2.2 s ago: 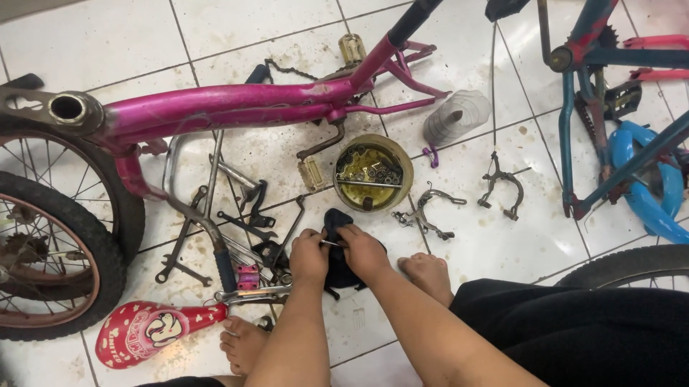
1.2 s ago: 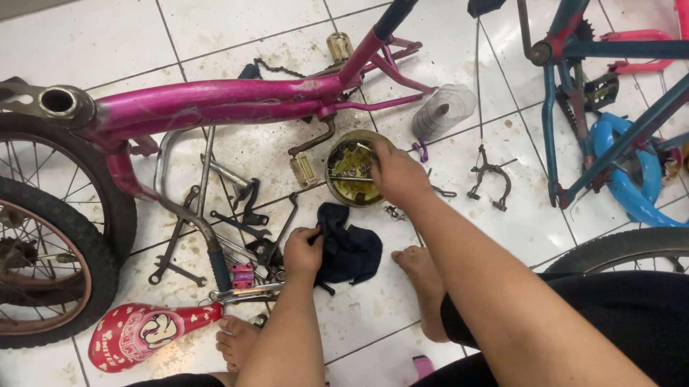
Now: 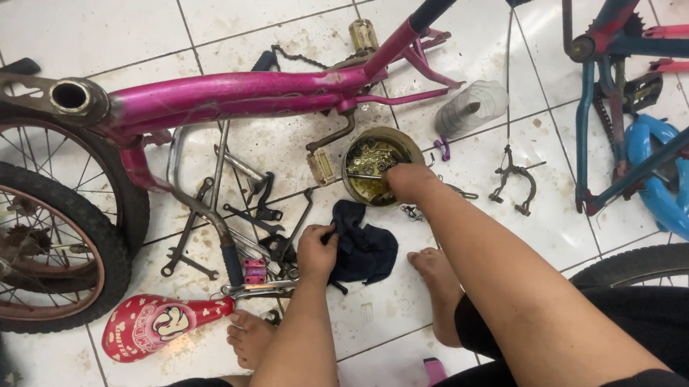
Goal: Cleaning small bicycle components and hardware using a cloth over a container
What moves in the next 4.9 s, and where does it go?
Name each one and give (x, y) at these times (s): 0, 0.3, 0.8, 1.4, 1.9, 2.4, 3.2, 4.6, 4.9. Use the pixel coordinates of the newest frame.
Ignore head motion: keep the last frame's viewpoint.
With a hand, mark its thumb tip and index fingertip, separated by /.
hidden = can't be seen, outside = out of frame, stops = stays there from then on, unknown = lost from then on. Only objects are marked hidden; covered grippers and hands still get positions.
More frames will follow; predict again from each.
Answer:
right hand: (391, 191)/(394, 190) (382, 189)/(379, 189) (372, 180)/(370, 180) (376, 181)/(377, 182) (375, 179)/(378, 181) (365, 191)/(371, 187) (368, 185)/(376, 186) (385, 176)/(384, 179) (384, 176)/(383, 180)

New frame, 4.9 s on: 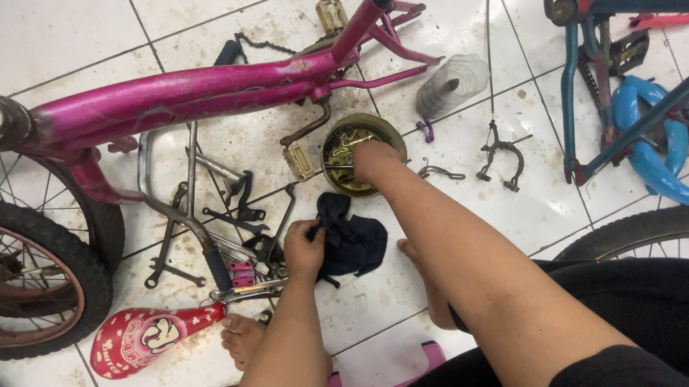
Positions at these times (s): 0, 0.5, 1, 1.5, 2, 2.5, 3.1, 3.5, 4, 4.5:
dark navy cloth: (350, 236) (350, 235) (342, 234) (337, 240) (328, 241) (334, 242) (334, 242) (322, 245) (329, 246) (329, 240)
thin metal rod: (360, 141) (360, 143) (352, 165) (345, 188) (337, 212) (329, 222) (328, 217) (330, 216) (324, 224) (326, 213)
left hand: (323, 232)/(320, 224) (323, 232)/(319, 223) (302, 224)/(305, 218) (307, 228)/(303, 219) (292, 226)/(292, 219) (324, 240)/(318, 225) (322, 230)/(321, 221) (294, 222)/(295, 220) (318, 241)/(315, 234) (314, 228)/(313, 223)
right hand: (366, 165)/(366, 169) (364, 164)/(365, 169) (349, 182)/(356, 188) (337, 228)/(341, 215) (341, 228)/(347, 217) (336, 232)/(333, 206) (333, 225)/(326, 215) (336, 229)/(331, 216) (330, 232)/(327, 222) (328, 224)/(329, 217)

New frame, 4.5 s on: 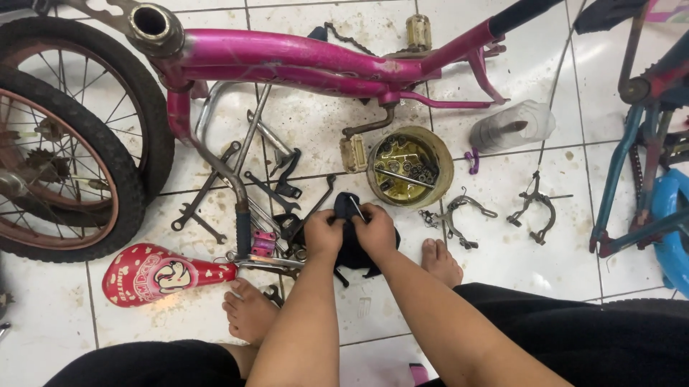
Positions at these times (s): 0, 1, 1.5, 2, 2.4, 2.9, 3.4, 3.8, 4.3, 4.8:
left hand: (339, 220)/(339, 215) (343, 223)/(339, 219) (339, 205)/(335, 203) (346, 215)/(343, 214) (344, 217)/(342, 218) (334, 208)/(335, 209) (348, 223)/(347, 215) (346, 214)/(345, 210) (336, 206)/(337, 205) (349, 217)/(340, 215)
right hand: (356, 218)/(358, 212) (358, 220)/(359, 213) (365, 207)/(367, 202) (358, 219)/(362, 209) (357, 216)/(360, 212) (368, 212)/(370, 206) (363, 225)/(366, 214) (364, 215)/(366, 211) (358, 214)/(367, 213) (368, 216)/(373, 206)

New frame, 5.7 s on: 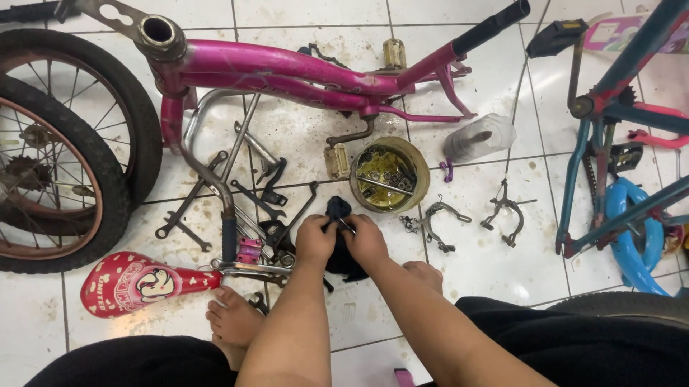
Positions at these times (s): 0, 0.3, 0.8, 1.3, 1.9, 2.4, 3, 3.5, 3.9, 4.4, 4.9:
dark navy cloth: (341, 236) (340, 237) (342, 234) (342, 238) (341, 239) (341, 240) (338, 235) (344, 235) (351, 237) (356, 239) (349, 243)
thin metal rod: (347, 225) (344, 222) hidden hidden hidden hidden (354, 219) (373, 227) (386, 233) (388, 225) (377, 222)
left hand: (333, 221)/(329, 218) (329, 222)/(326, 217) (325, 227)/(322, 206) (329, 235)/(330, 224) (333, 220)/(331, 217) (329, 232)/(326, 215) (328, 232)/(320, 215) (356, 255)/(339, 240) (344, 247)/(340, 246) (347, 255)/(341, 247) (339, 261)/(339, 257)
right hand: (345, 233)/(344, 224) (343, 230)/(345, 223) (352, 212)/(355, 210) (330, 217)/(342, 215) (338, 207)/(340, 213) (334, 218)/(337, 215) (355, 221)/(359, 225) (367, 250)/(384, 242) (377, 255)/(382, 246) (388, 240)/(395, 233) (382, 241)/(384, 226)

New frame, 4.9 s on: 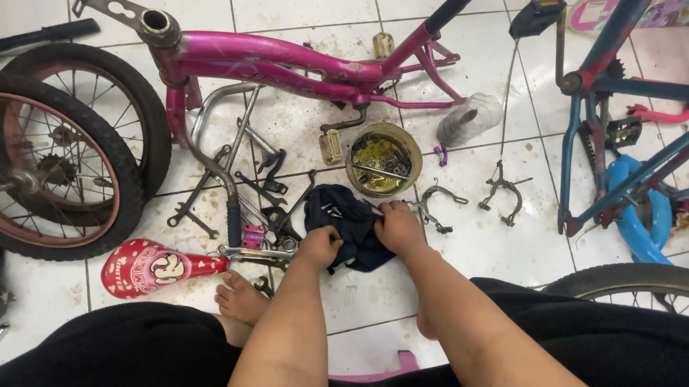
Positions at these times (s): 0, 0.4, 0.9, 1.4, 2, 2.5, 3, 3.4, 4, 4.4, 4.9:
dark navy cloth: (347, 226) (334, 220) (336, 223) (342, 223) (342, 218) (328, 219) (316, 205) (353, 162) (367, 138) (354, 126) (367, 101)
thin metal rod: (378, 212) (380, 215) (394, 239) stops
bunch of small silver bolts: (332, 211) (323, 206) (327, 210) (330, 211) (335, 211) (320, 216) (307, 202) (344, 152) (366, 128) (338, 100) (345, 95)
left hand: (338, 242)/(338, 241) (328, 231)/(326, 228) (321, 222)/(307, 210) (328, 209)/(321, 209) (332, 213)/(319, 203) (317, 210)/(310, 204) (283, 202)/(296, 192) (317, 162)/(322, 135) (363, 111)/(334, 89) (248, 88)/(319, 69) (330, 69)/(325, 71)
right hand: (378, 221)/(380, 209) (352, 203)/(361, 220) (352, 216)/(366, 219) (355, 217)/(369, 217) (335, 212)/(355, 205) (322, 204)/(339, 195) (308, 191)/(323, 164) (348, 137)/(358, 97) (369, 104)/(367, 83) (379, 90)/(371, 65) (404, 49)/(394, 32)

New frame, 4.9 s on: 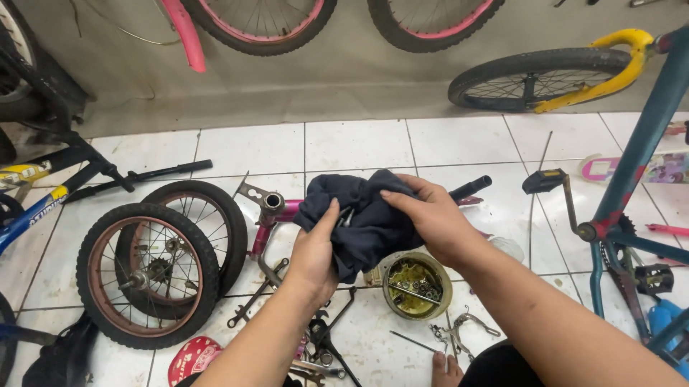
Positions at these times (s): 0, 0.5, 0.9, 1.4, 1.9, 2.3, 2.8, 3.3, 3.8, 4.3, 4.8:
dark navy cloth: (361, 220) (354, 228) (347, 226) (364, 231) (365, 244) (363, 241) (359, 236) (351, 225) (346, 222) stops
bunch of small silver bolts: (346, 216) (349, 216) hidden hidden hidden (361, 239) (358, 233) (350, 227) (348, 222) (348, 222) (344, 217)
left hand: (335, 202)/(337, 199) (331, 207)/(350, 211) (336, 209)/(354, 220) (361, 215)/(373, 218) (379, 270)/(379, 239) (375, 251)/(372, 230) (379, 243)/(365, 223) (379, 230)/(361, 212) (370, 231)/(351, 210) (371, 238)/(354, 216) (369, 233)/(351, 212)
right hand: (380, 193)/(380, 179) (378, 218)/(380, 199) (365, 235)/(355, 224) (403, 201)/(376, 190) (372, 254)/(365, 236) (385, 221)/(375, 216) (380, 225)/(374, 208) (386, 223)/(375, 203) (382, 212)/(372, 199) (381, 234)/(361, 211) (371, 213)/(369, 200)

